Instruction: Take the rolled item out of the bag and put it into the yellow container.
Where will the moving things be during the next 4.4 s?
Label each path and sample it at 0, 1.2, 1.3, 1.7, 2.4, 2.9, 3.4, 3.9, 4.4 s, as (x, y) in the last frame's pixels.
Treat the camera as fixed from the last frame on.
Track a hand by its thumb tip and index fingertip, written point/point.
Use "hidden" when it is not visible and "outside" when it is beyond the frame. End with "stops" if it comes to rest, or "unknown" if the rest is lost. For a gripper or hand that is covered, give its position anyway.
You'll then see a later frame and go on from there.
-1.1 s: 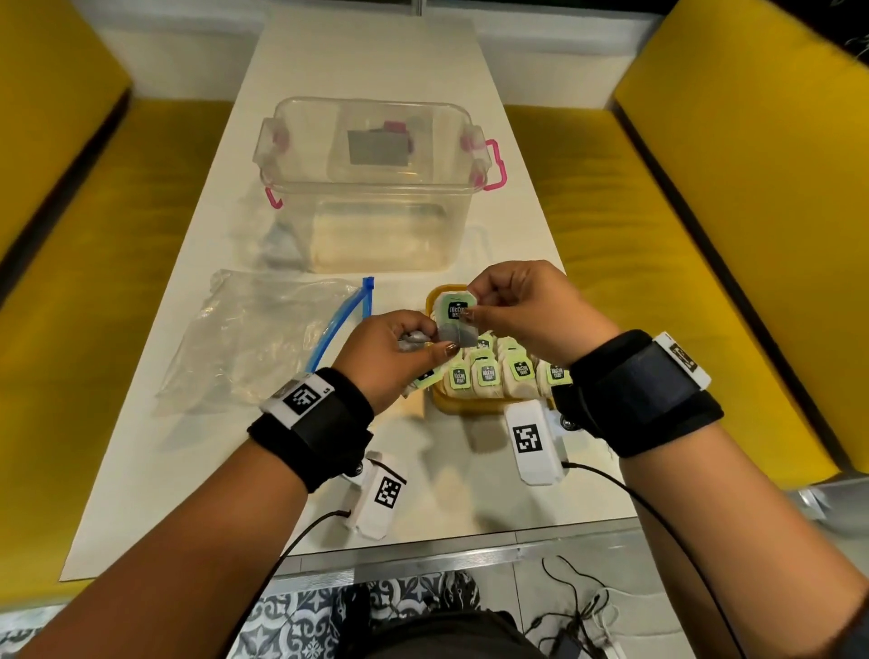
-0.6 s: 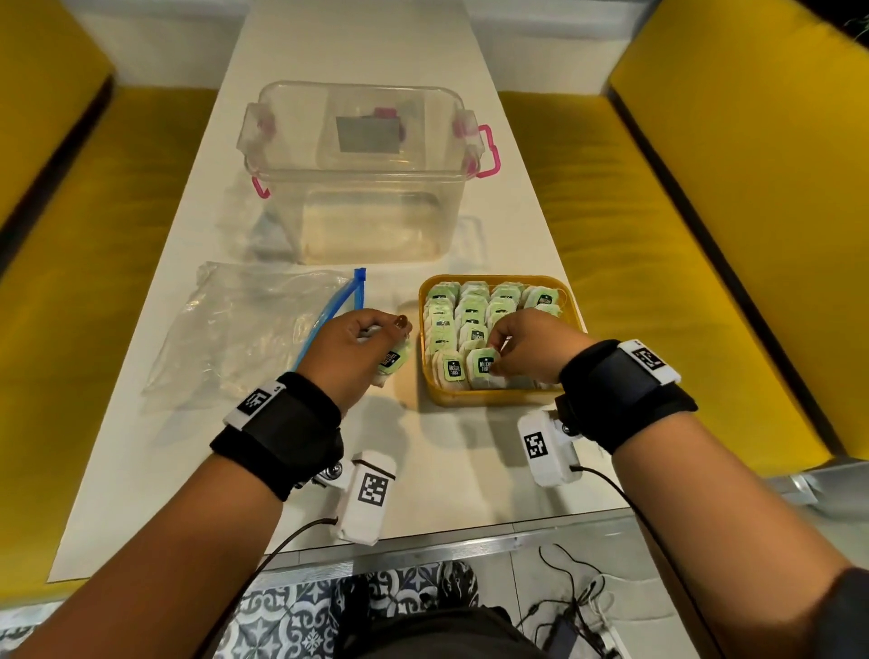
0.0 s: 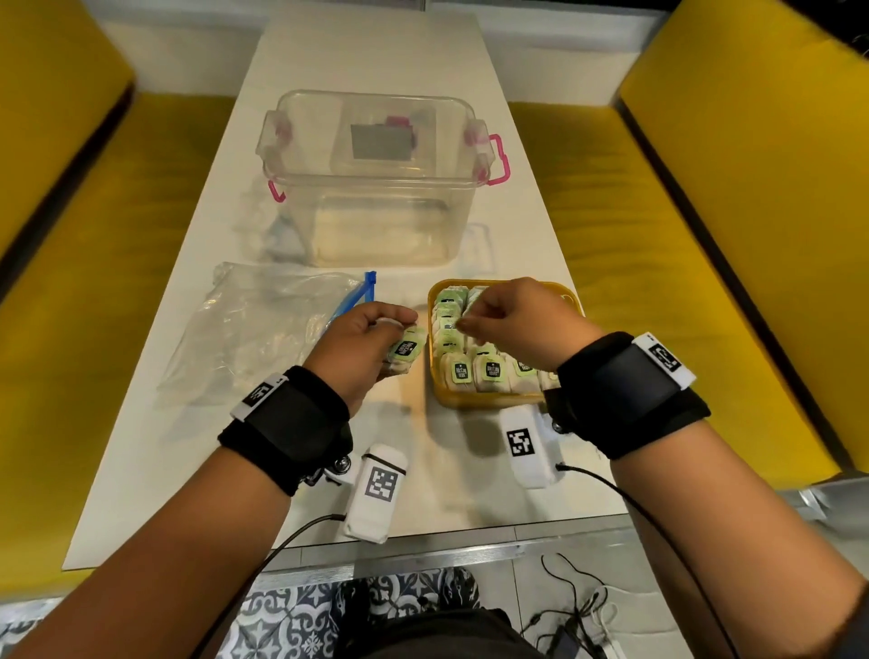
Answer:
tea bag with green tag: (405, 349) (451, 311) (456, 314) (461, 319) (524, 369) (535, 375) stops
tea bag with green tag: hidden (429, 369) (437, 375) (459, 369) (442, 358) (458, 353) (467, 322) (471, 329) (456, 368)
tea bag with green tag: hidden hidden hidden hidden (405, 333) (422, 326) (414, 333) (404, 334) (393, 351)
left hand: (396, 326)/(417, 318) (419, 333)/(435, 332) (433, 340)/(446, 335) (458, 343)/(465, 333) (429, 332)/(440, 325) (446, 324)/(452, 308) (448, 330)/(450, 324) (432, 329)/(437, 319) (409, 338)/(399, 323)
right hand: (457, 319)/(472, 333) (459, 293)/(446, 286) (459, 298)/(447, 291) (458, 303)/(451, 300) (528, 356)/(529, 357) (472, 334)/(476, 326) (479, 321)/(481, 316) (479, 314)/(479, 318) (457, 361)/(461, 353)

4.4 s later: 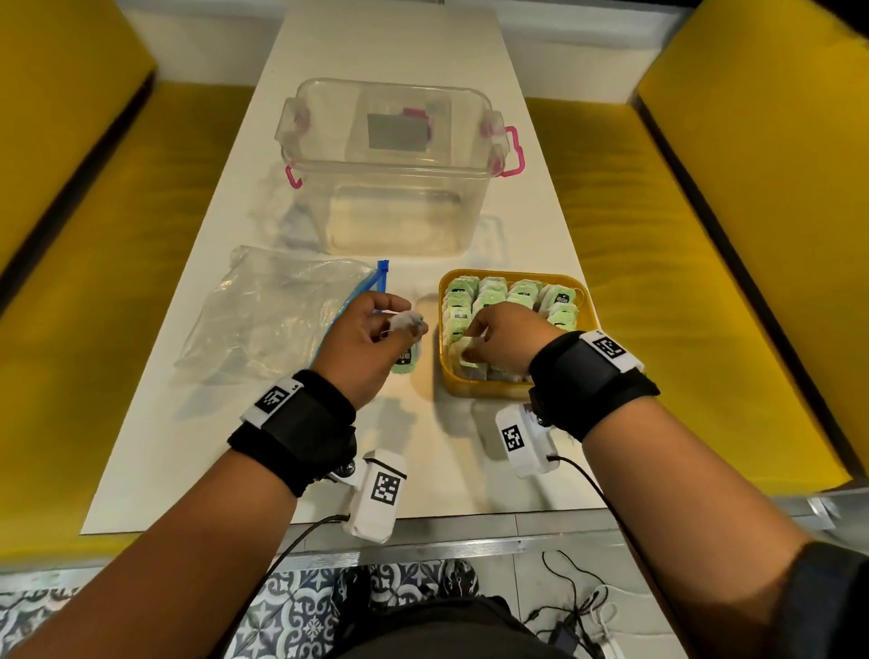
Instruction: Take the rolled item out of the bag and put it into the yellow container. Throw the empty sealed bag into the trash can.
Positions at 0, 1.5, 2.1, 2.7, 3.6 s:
tea bag with green tag: (405, 334) (467, 307) (504, 358) (504, 357) hidden
clear bag with blue zipper: (278, 314) (278, 314) (278, 314) (278, 314) (295, 325)
left hand: (420, 324)/(411, 308) (456, 342)/(449, 311) (436, 356)/(437, 334) (439, 330)/(428, 324) (229, 244)/(233, 210)
right hand: (466, 349)/(470, 342) (482, 292)/(480, 289) (513, 343)/(509, 344) (490, 320)/(498, 319) (311, 264)/(327, 266)

